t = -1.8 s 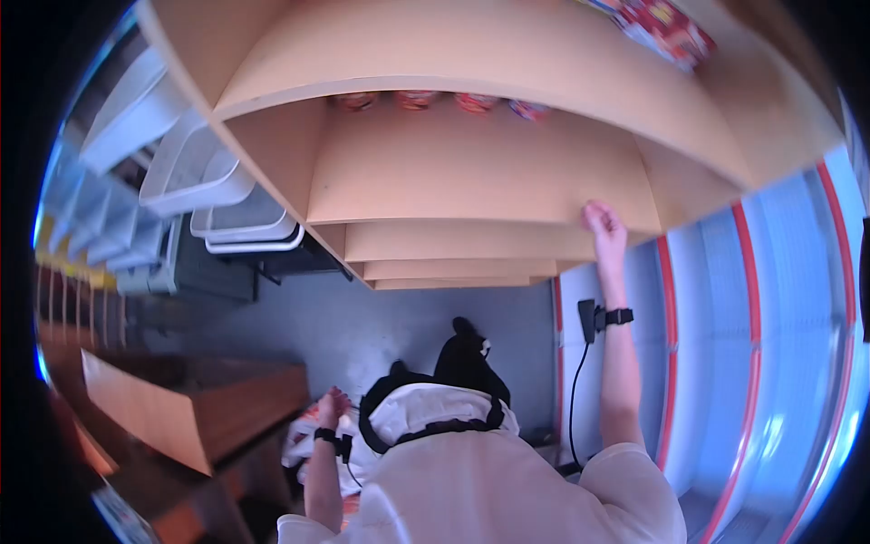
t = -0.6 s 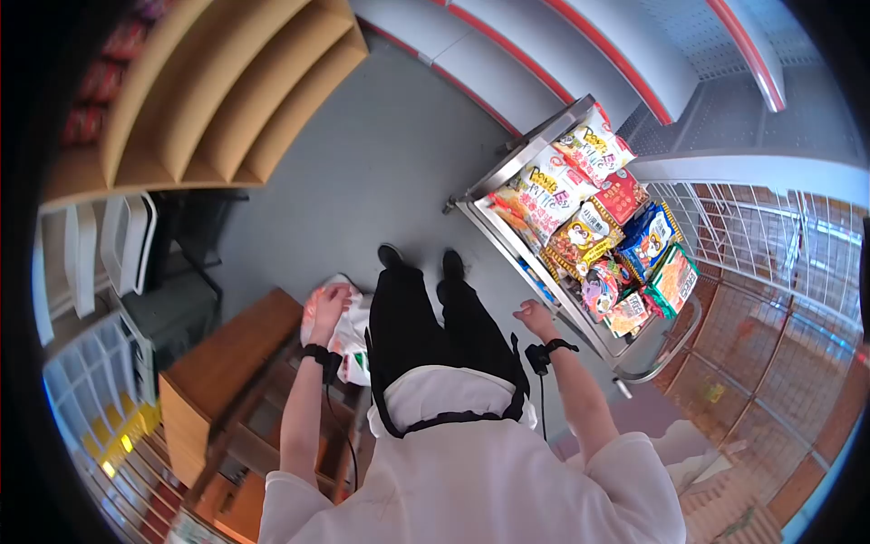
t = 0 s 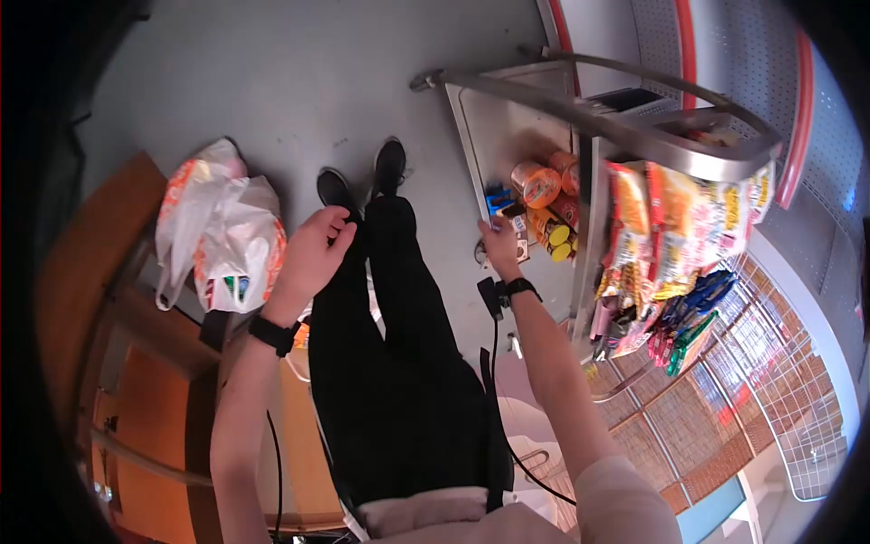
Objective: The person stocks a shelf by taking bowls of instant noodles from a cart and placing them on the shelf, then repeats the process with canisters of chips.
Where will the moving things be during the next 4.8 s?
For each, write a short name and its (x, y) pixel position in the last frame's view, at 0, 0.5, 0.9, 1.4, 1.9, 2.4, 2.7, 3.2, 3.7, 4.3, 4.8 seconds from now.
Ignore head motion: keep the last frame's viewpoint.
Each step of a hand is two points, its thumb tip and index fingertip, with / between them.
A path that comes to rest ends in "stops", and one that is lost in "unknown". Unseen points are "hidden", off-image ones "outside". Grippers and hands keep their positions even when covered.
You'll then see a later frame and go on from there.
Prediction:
orange instant noodle bowl: (537, 185) (537, 185) (531, 181) (532, 178) (475, 173) (393, 201) (380, 206) (374, 204) (386, 212) (337, 235) (220, 377)
orange instant noodle bowl: (571, 175) (571, 175) (571, 175) (571, 175) (571, 175) (571, 175) (575, 178) (586, 178) (583, 179) (536, 159) (358, 322)
left hand: (351, 228)/(344, 217) (353, 212)/(351, 208) (360, 209)/(360, 206) (374, 208)/(373, 204) (421, 202)/(403, 185) (389, 208)/(364, 186) (371, 215)/(347, 196) (368, 212)/(347, 196) (382, 223)/(356, 203) (332, 257)/(293, 228) (215, 427)/(191, 383)
right hand: (478, 222)/(492, 219) (527, 186)/(547, 197) (528, 178)/(547, 189) (530, 173)/(554, 179) (469, 191)/(494, 167) (465, 155)/(488, 148) (575, 159)/(593, 180) (595, 168)/(609, 195) (595, 175)/(597, 188) (526, 154)/(562, 156) (373, 340)/(412, 277)

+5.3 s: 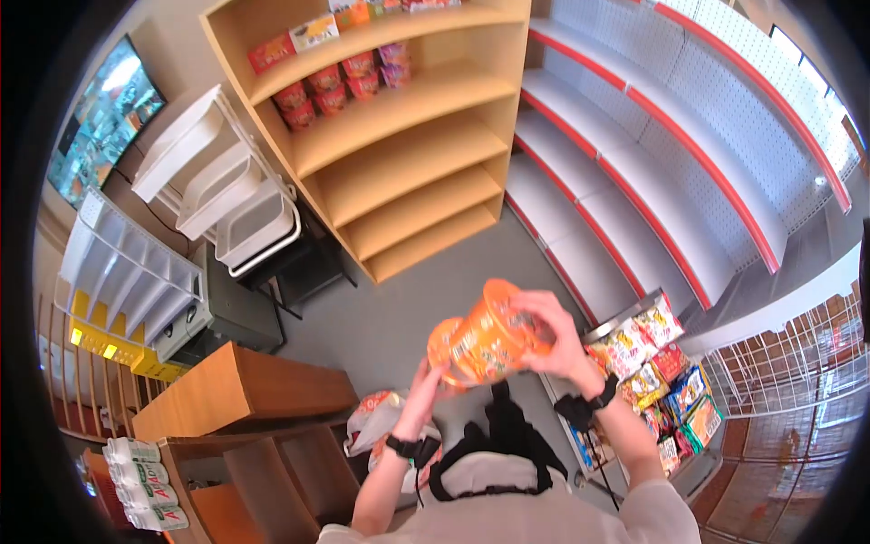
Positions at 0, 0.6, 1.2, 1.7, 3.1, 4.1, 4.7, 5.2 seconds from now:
orange instant noodle bowl: (450, 354) (449, 231) (449, 129) (436, 106) (405, 95) (405, 72) (424, 63) (420, 40)
orange instant noodle bowl: (499, 330) (480, 170) (476, 105) (458, 64) (428, 59) stops
left hand: (443, 364)/(443, 354) (438, 234)/(435, 232) (449, 137)/(437, 143) (427, 108)/(418, 120) (395, 101)/(398, 115) (400, 76)/(412, 87) (424, 90)/(420, 99) (411, 245)/(408, 248)
right hand: (519, 356)/(518, 307) (494, 213)/(495, 153) (467, 125)/(486, 111) (458, 75)/(466, 66) (434, 69)/(434, 68) (435, 84)/(430, 78) (442, 68)/(441, 63) (426, 39)/(426, 32)

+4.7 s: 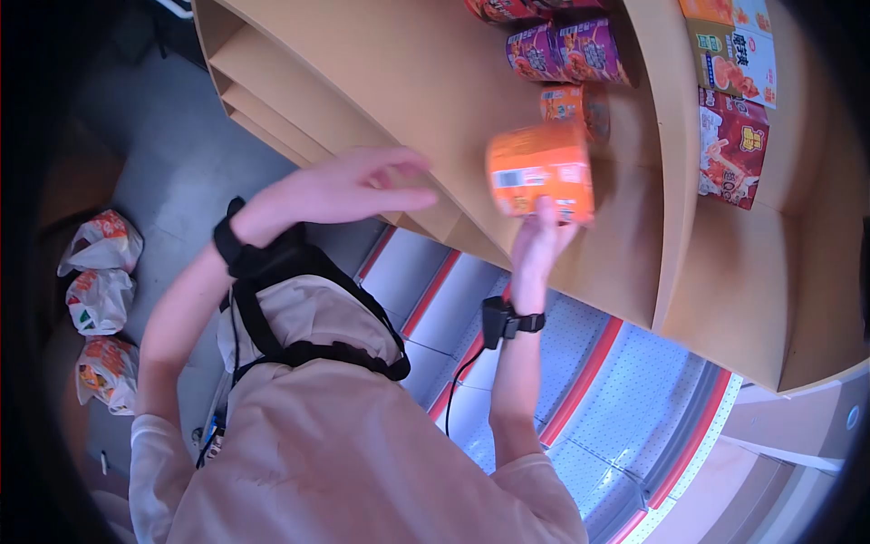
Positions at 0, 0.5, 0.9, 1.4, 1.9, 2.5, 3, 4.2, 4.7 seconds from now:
orange instant noodle bowl: (541, 173) (626, 131) hidden hidden hidden (613, 157) stops
left hand: (429, 201)/(427, 161) (187, 242)/(190, 230) (190, 315)/(197, 309) (156, 266)/(162, 258) (171, 223)/(180, 222) (152, 191)/(152, 194) (174, 226)/(175, 227) (109, 385)/(110, 382) (127, 374)/(129, 373)
right hand: (537, 193)/(559, 175) (627, 118)/(642, 114) (601, 127)/(584, 125) (561, 139)/(574, 136) (580, 175)/(587, 173) (283, 340)/(299, 336) (240, 422)/(254, 418) (180, 457)/(186, 455) (184, 420)/(193, 422)

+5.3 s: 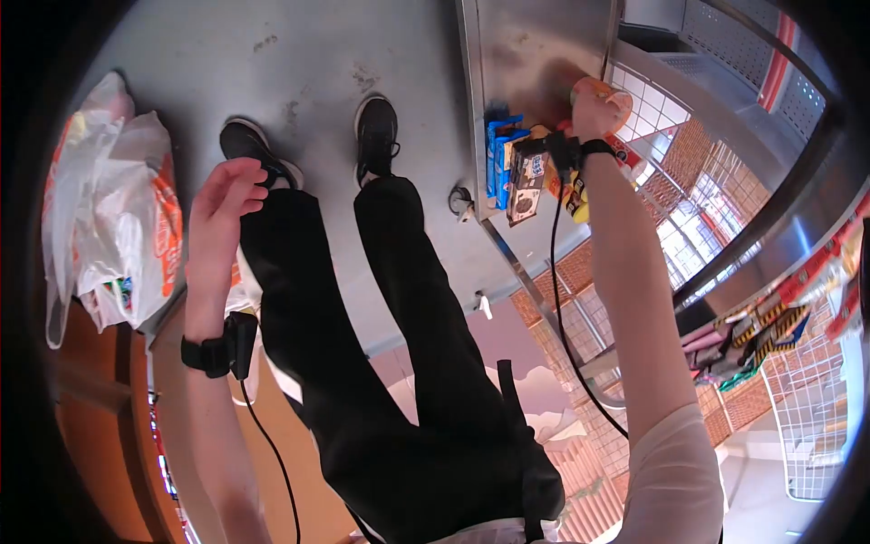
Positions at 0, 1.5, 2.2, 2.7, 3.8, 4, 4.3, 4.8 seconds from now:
orange tomato noodle bowl: (602, 105) (591, 61) hidden hidden hidden hidden hidden hidden
left hand: (246, 173)/(259, 165) (232, 248)/(234, 219) unknown
right hand: (579, 83)/(613, 105) (589, 55)/(620, 85) unknown

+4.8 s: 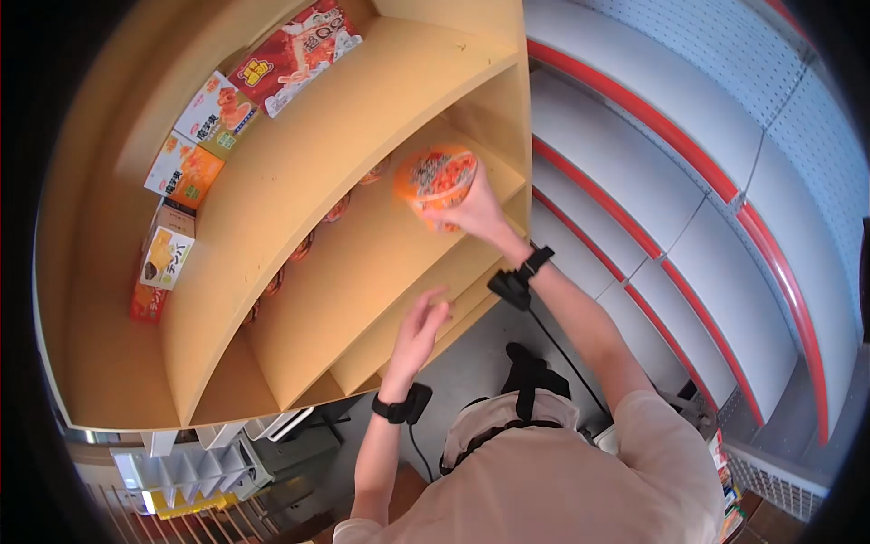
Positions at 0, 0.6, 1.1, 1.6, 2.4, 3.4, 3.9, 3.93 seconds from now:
orange tomato noodle bowl: (436, 182) (421, 151) (412, 148) (401, 144) (401, 144) hidden hidden hidden
left hand: (443, 305)/(447, 291) (437, 437)/(444, 441) (458, 469)/(458, 468) (425, 443)/(427, 445) (441, 466)/(439, 466) outside (519, 539)/(519, 539) (519, 539)/(519, 539)
right hand: (428, 214)/(456, 161) (403, 150)/(414, 122) (403, 130)/(414, 115) (443, 198)/(453, 201) (554, 479)/(566, 473) (606, 540)/(613, 531) (604, 542)/(610, 539) (602, 543)/(608, 540)

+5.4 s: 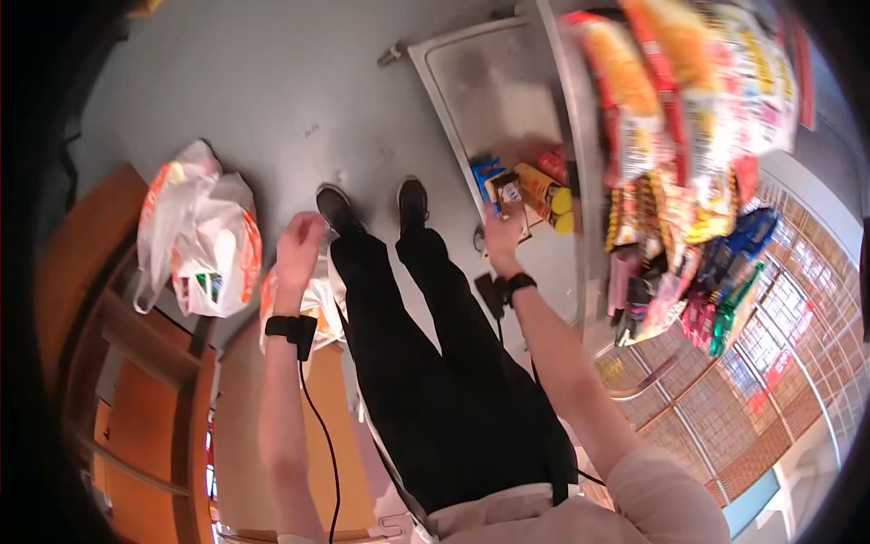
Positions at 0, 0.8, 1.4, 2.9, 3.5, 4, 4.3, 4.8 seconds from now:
yellow chip canister: (544, 189) (534, 183) (535, 174) (378, 227) (333, 261) (245, 453) outside hidden
yellow chip canister: hidden (559, 219) (559, 219) (548, 204) (546, 204) (513, 197) (335, 251) hidden
left hand: (318, 222)/(318, 220) (339, 242)/(340, 240) (335, 233)/(338, 232) (368, 256)/(354, 220) (330, 293)/(310, 253) (283, 419)/(237, 378) (238, 530)/(171, 493) unknown
right hand: (486, 202)/(508, 199) (550, 180)/(562, 209) (547, 180)/(566, 199) (570, 211)/(576, 239) (537, 204)/(566, 221) (500, 213)/(545, 211) (352, 284)/(408, 195) unknown

